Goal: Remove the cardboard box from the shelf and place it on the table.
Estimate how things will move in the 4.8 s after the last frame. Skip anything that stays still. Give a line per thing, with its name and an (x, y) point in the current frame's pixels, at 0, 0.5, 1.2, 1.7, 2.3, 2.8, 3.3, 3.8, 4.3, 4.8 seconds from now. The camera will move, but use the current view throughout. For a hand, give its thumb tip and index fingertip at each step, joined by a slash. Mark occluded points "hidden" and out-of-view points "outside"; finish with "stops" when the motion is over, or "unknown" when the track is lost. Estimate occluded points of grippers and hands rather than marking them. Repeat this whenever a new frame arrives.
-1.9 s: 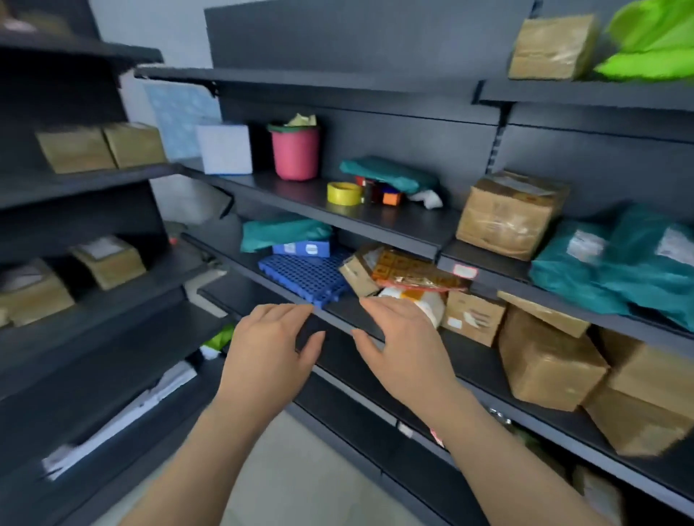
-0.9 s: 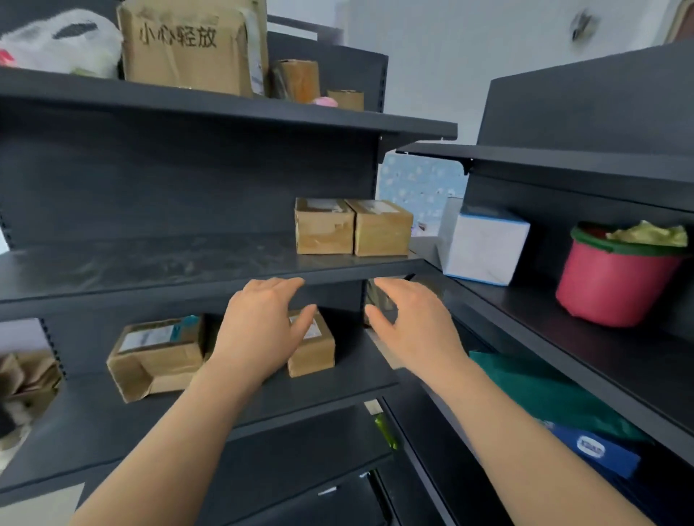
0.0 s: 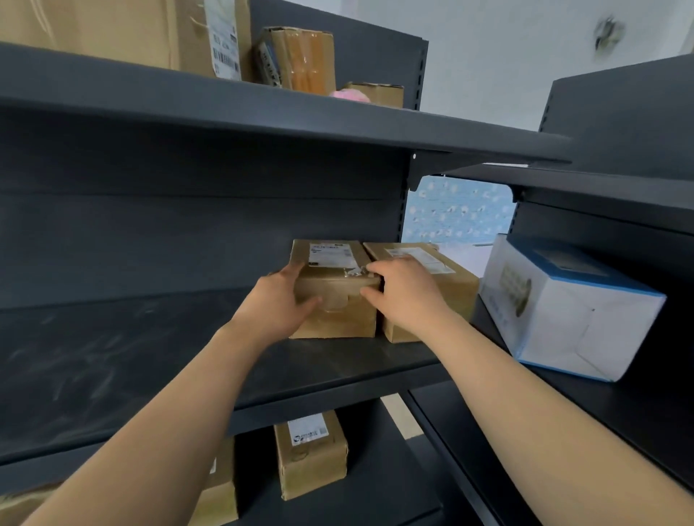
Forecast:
brown cardboard box with white label and clear tape: (332, 289) (308, 294) (271, 455) hidden hidden hidden hidden hidden hidden hidden
left hand: (322, 295)/(305, 254) (293, 306)/(282, 260) (216, 518)/(234, 379) unknown
right hand: (361, 286)/(364, 266) (325, 297)/(337, 266) outside/(363, 423) unknown

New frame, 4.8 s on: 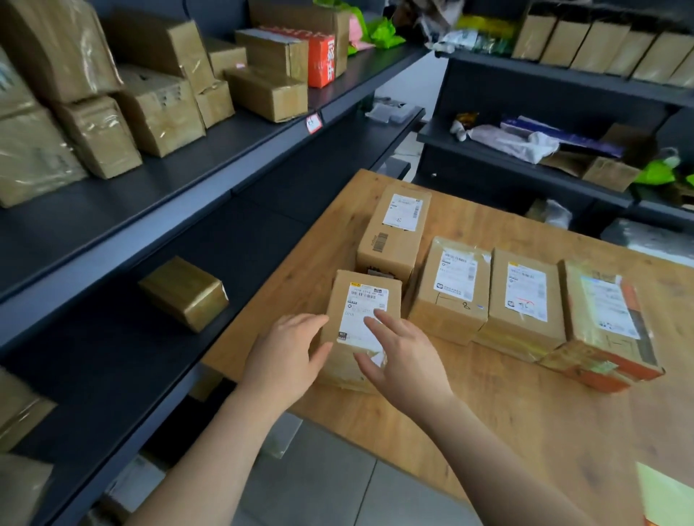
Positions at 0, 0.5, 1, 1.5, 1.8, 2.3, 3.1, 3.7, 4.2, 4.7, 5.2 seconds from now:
left hand: (331, 339)/(329, 310) (226, 443)/(194, 409) unknown
right hand: (356, 353)/(365, 321) (278, 407)/(266, 362) unknown

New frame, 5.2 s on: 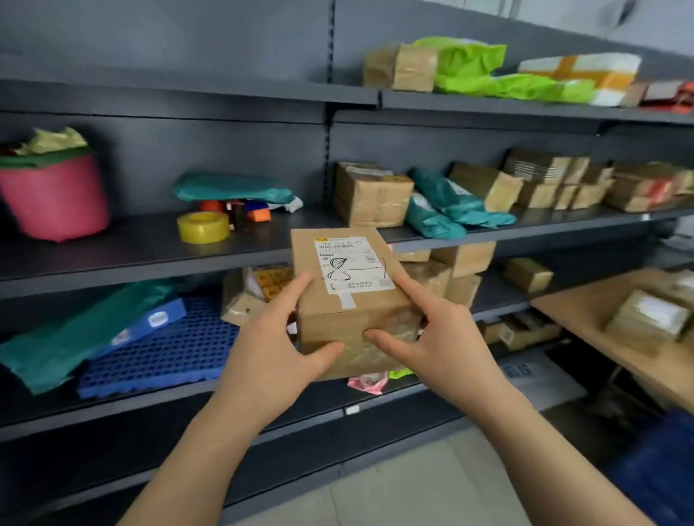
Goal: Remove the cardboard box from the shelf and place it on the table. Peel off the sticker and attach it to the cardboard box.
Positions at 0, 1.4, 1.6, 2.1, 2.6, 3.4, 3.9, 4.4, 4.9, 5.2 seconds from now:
brown cardboard box with scribbled label: (352, 298) outside outside outside outside outside stops
left hand: (346, 347)/(315, 264) outside outside outside outside outside outside outside outside outside
right hand: (367, 338)/(386, 262) outside outside outside outside outside outside outside outside outside

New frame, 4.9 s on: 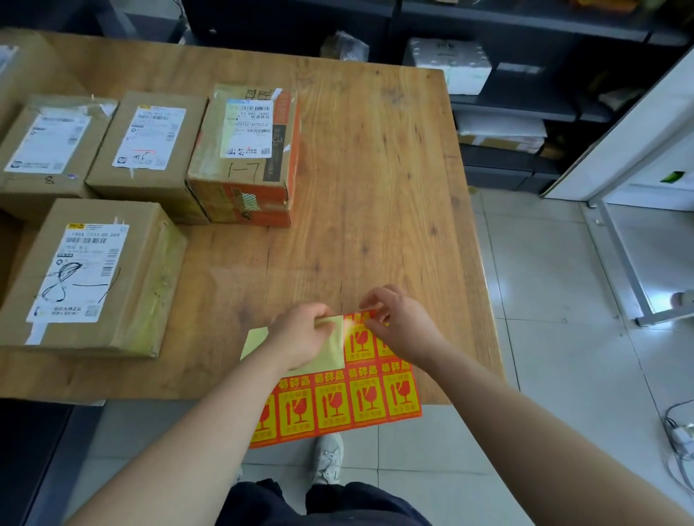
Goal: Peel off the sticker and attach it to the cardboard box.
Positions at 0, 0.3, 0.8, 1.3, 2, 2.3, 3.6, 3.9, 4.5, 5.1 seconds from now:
sheet of red and yellow fragile stickers: (331, 377) (345, 386) (345, 386) (337, 393) (315, 369) (323, 363) (331, 350) stops
red and yellow fragile sticker: (359, 337) (358, 336) (356, 333) (353, 330) (363, 316) (373, 299) (157, 310) (115, 317) (125, 305) (124, 307)
red and yellow fragile sticker: (376, 292) (364, 288) (354, 290) (355, 293) (351, 289) (350, 289) (356, 296) stops
left hand: (332, 318)/(334, 317) (342, 313)/(346, 314) (338, 318)/(344, 315) (332, 320)/(344, 315) (330, 350)/(309, 317) (333, 359)/(306, 308) (110, 324)/(112, 331) (65, 332)/(47, 316) (75, 317)/(50, 305) (77, 321)/(47, 303)
right hand: (366, 318)/(363, 309) (344, 319)/(347, 311) (343, 319)/(341, 318) (351, 317)/(351, 326) (379, 315)/(376, 325) (393, 303)/(391, 316) (155, 314)/(158, 327) (111, 327)/(112, 341) (122, 304)/(123, 320) (121, 310)/(123, 323)

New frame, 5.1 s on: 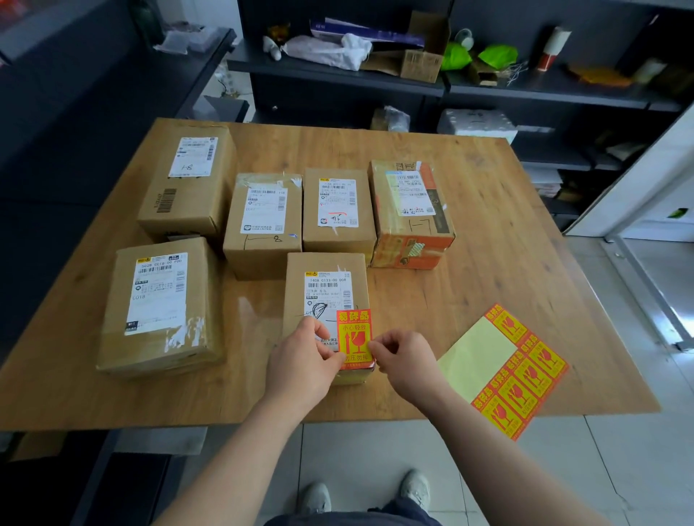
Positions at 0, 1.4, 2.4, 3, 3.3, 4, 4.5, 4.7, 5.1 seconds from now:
brown cardboard box with scribbled label: (326, 306) (326, 306) (357, 322) (533, 242) (520, 206) (500, 185) (491, 163) stops
red and yellow fragile sticker: (355, 338) (355, 341) (388, 341) (575, 249) (553, 211) (530, 187) (519, 162) stops
left hand: (345, 349)/(327, 334) (345, 343)/(341, 303) (337, 351)/(325, 334) (531, 251)/(510, 251) (518, 212)/(499, 214) (503, 187)/(486, 184) (495, 160)/(476, 155) (498, 157)/(480, 157) (484, 188)/(467, 170)
right hand: (371, 339)/(369, 350) (366, 339)/(364, 302) (394, 350)/(394, 345) (594, 247)/(581, 257) (566, 208)/(557, 217) (538, 186)/(534, 196) (526, 161)/(522, 172) (529, 156)/(526, 161) (513, 174)/(508, 170)

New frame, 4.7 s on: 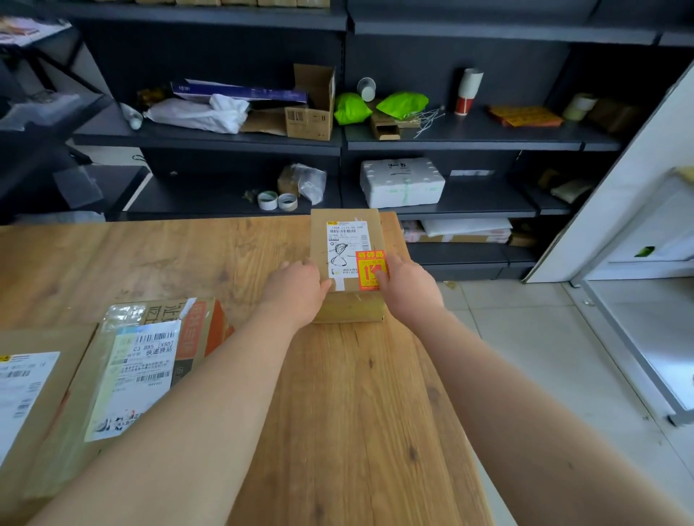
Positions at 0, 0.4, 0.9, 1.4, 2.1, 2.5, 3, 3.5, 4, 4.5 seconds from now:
cardboard box with orange print: (136, 385) (136, 385) (147, 402) outside outside stops
left hand: (328, 274)/(309, 270) (245, 370)/(228, 330) (81, 500)/(63, 440) outside outside outside outside outside outside outside
right hand: (379, 266)/(383, 267) (305, 333)/(312, 315) (149, 474)/(182, 410) outside outside outside outside outside outside outside

